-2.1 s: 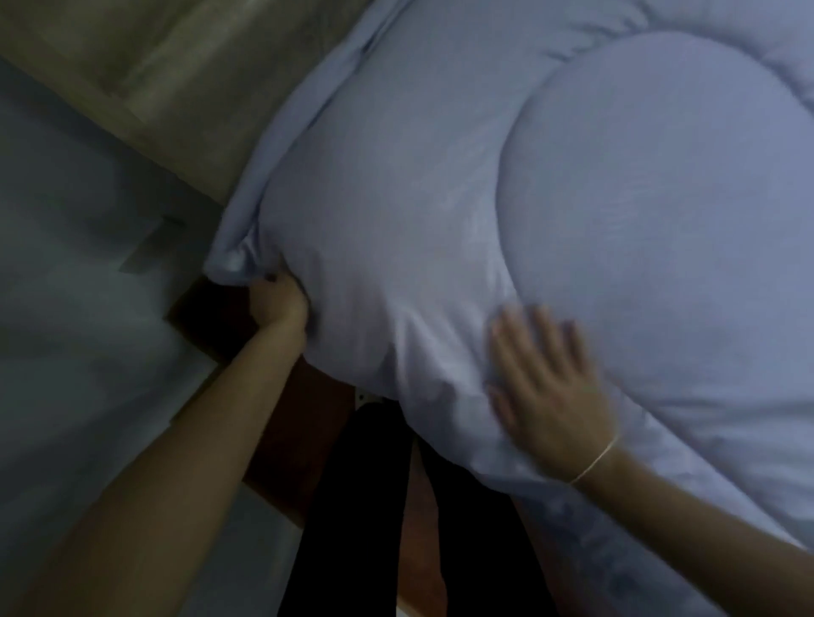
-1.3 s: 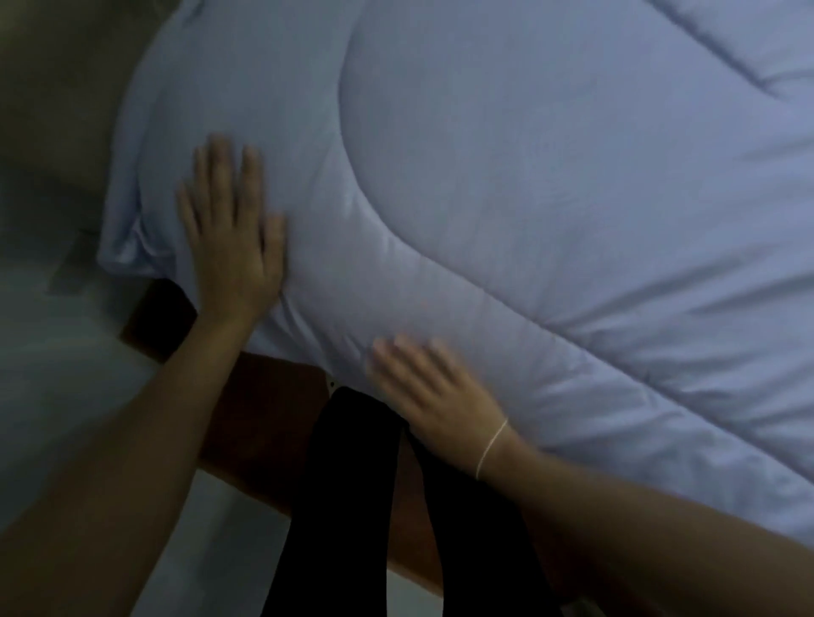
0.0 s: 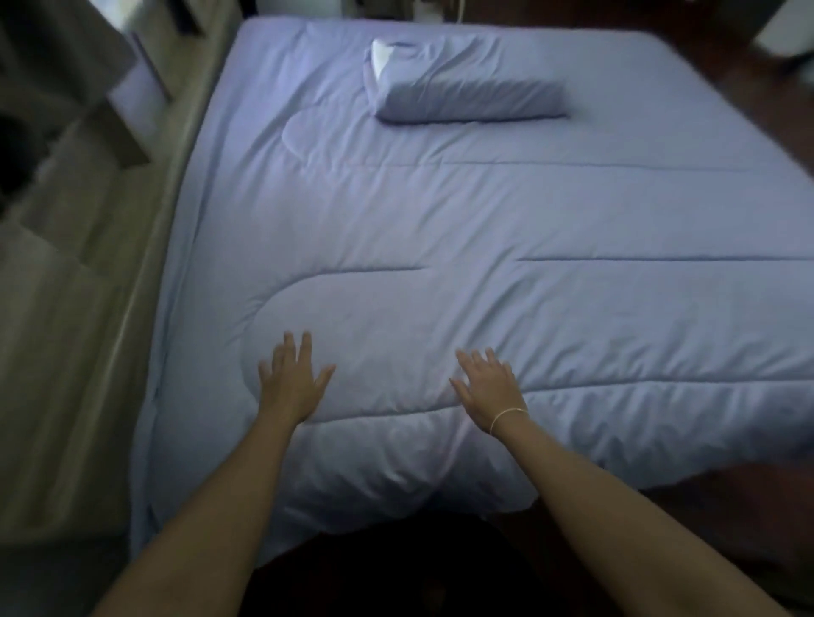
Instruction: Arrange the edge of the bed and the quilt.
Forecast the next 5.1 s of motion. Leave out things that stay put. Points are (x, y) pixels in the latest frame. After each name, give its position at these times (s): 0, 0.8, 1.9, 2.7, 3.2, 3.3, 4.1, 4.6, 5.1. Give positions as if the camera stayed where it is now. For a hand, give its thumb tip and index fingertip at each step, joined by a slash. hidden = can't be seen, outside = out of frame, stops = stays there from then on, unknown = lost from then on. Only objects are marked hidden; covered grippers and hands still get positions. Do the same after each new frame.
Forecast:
lavender quilt: (458, 223) (458, 223) (458, 223) (730, 273) (775, 270) (776, 272) (787, 273) outside outside
left hand: (331, 364)/(303, 332) (713, 336)/(692, 295) (812, 366)/(789, 336) (773, 401)/(758, 379) outside/(808, 380) outside outside outside outside
right hand: (455, 376)/(461, 348) outside outside outside outside outside outside outside outside

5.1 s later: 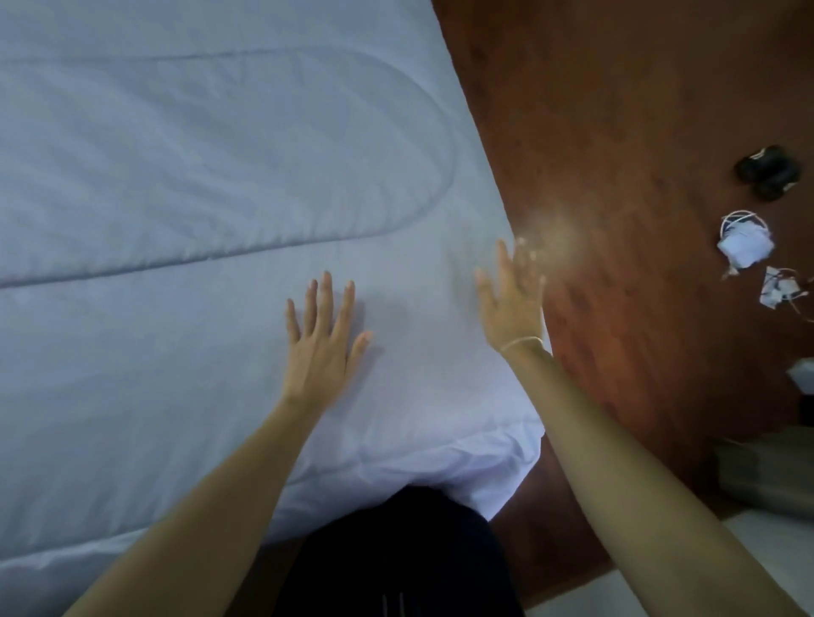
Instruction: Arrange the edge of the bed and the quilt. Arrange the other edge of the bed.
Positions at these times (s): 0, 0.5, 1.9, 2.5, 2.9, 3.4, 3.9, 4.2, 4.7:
lavender quilt: (229, 229) (56, 150) (56, 150) (56, 150) (56, 150) (56, 150) (56, 150) outside outside
left hand: (365, 329)/(345, 291) (380, 305)/(347, 278) outside outside outside outside outside outside outside
right hand: (482, 272)/(504, 243) (514, 271)/(520, 250) outside outside outside outside outside outside outside

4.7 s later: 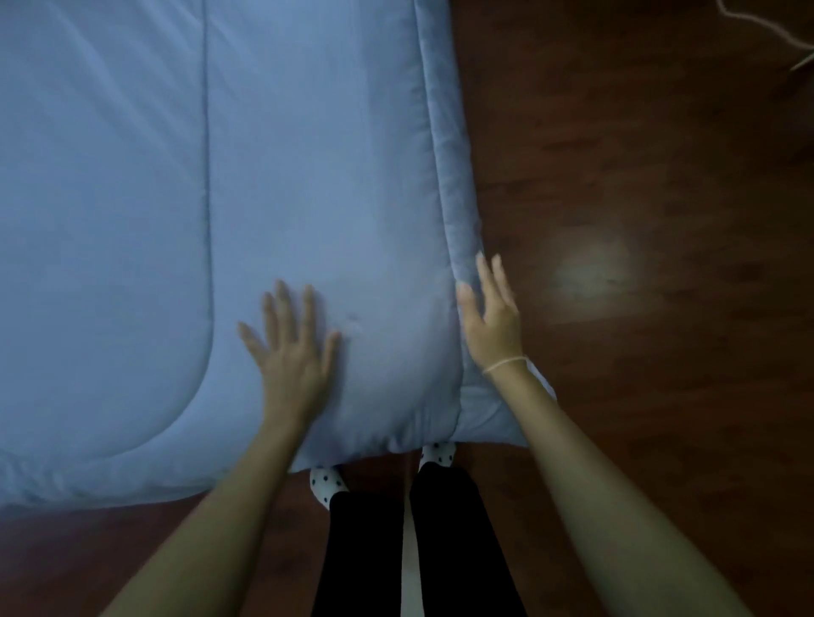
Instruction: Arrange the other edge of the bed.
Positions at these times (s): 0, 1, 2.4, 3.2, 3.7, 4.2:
lavender quilt: (229, 216) (56, 113) stops
left hand: (335, 329)/(307, 292) (296, 319)/(264, 285) (228, 380)/(198, 341) (421, 197)/(372, 166) (555, 38)/(497, 6) outside
right hand: (467, 287)/(483, 256) (507, 329)/(521, 316) (445, 344)/(474, 308) (589, 148)/(591, 97) (698, 4)/outside outside

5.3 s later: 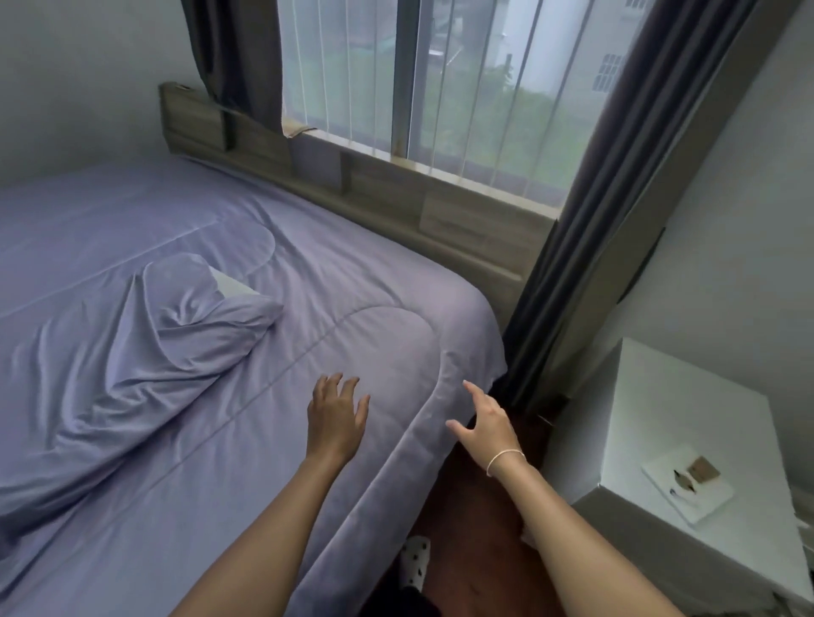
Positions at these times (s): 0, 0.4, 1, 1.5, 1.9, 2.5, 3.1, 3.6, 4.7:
lavender quilt: (216, 401) (216, 401) (216, 401) (345, 317) (352, 326) (345, 338) (343, 341) (339, 348) (342, 350)
left hand: (363, 397)/(352, 381) (411, 319)/(399, 310) (451, 308)/(420, 301) (463, 306)/(454, 307) (469, 303)/(453, 299) (414, 309)/(404, 305) (424, 311)/(406, 306) (406, 335)/(382, 328) (436, 364)/(421, 336)
right hand: (446, 420)/(466, 382) (486, 338)/(499, 309) (478, 310)/(480, 290) (502, 311)/(492, 304) (481, 319)/(499, 316) (488, 328)/(484, 321) (466, 305)/(473, 304) (465, 305)/(475, 302) (452, 295)/(457, 287)

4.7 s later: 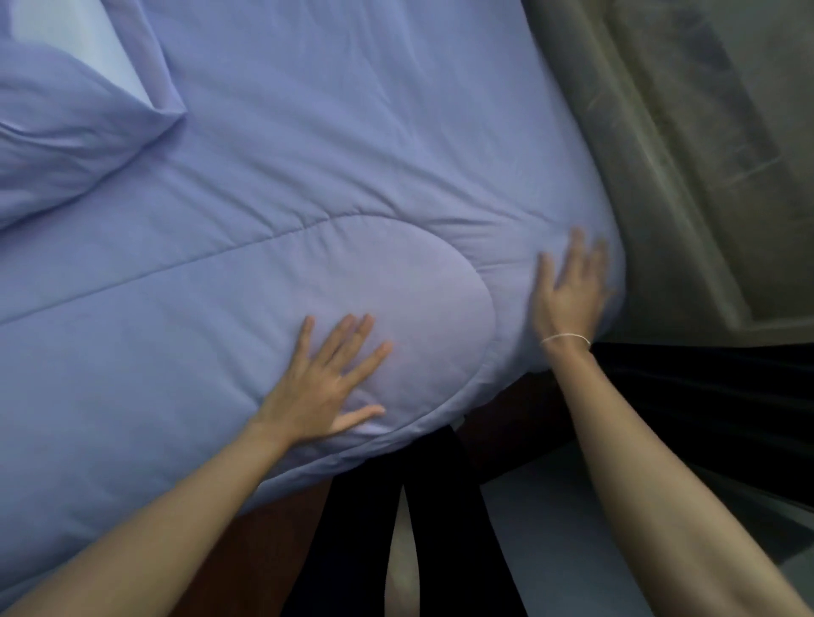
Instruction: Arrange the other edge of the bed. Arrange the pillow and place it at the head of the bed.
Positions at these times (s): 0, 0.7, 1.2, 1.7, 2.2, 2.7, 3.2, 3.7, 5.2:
lavender quilt: (280, 242) (299, 259) outside stops
pillow in lavender pillowcase: (70, 108) (70, 108) (70, 108) (70, 108) (70, 108) (70, 108) outside (17, 216) (64, 192)
left hand: (382, 397)/(385, 334) (356, 225)/(332, 180) (364, 308)/(339, 261) (144, 358)/(134, 298) outside outside outside outside outside
right hand: (542, 255)/(578, 232) (567, 276)/(597, 267) (524, 317)/(567, 290) (429, 328)/(450, 288) (226, 202)/(236, 148) (37, 155)/outside (92, 145)/(62, 110) (4, 459)/(7, 399) (204, 312)/(201, 240)

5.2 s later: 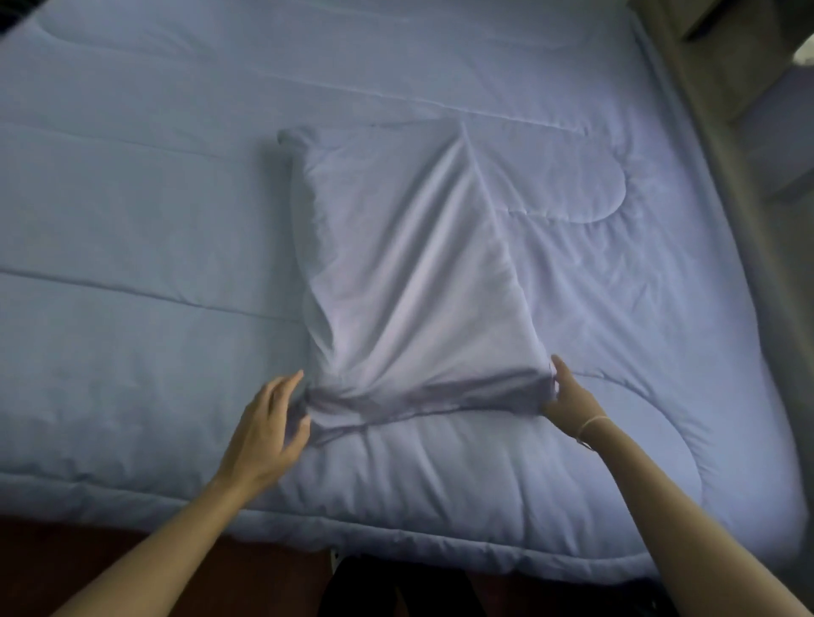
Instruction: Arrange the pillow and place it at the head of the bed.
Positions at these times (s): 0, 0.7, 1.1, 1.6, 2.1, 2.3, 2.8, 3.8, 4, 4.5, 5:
pillow in lavender pillowcase: (413, 274) (406, 300) (404, 296) (403, 312) (408, 316) (408, 316) (408, 316) (415, 316) (417, 319) (503, 344) outside
left hand: (309, 419)/(297, 377) (303, 476)/(271, 489) (312, 417)/(310, 423) (322, 376)/(296, 351) (377, 307)/(371, 278) (292, 291)/(267, 274) (301, 198)/(279, 181) (339, 271)/(290, 273) (343, 268)/(316, 278) (471, 282)/(443, 281) (782, 331)/(736, 336)
right hand: (538, 404)/(547, 359) (537, 456)/(545, 466) (548, 420)/(540, 430) (475, 346)/(493, 309) (418, 295)/(428, 265) (483, 282)/(505, 263) (462, 214)/(474, 193) (465, 268)/(483, 264) (464, 270)/(476, 271) (610, 295)/(617, 286) outside

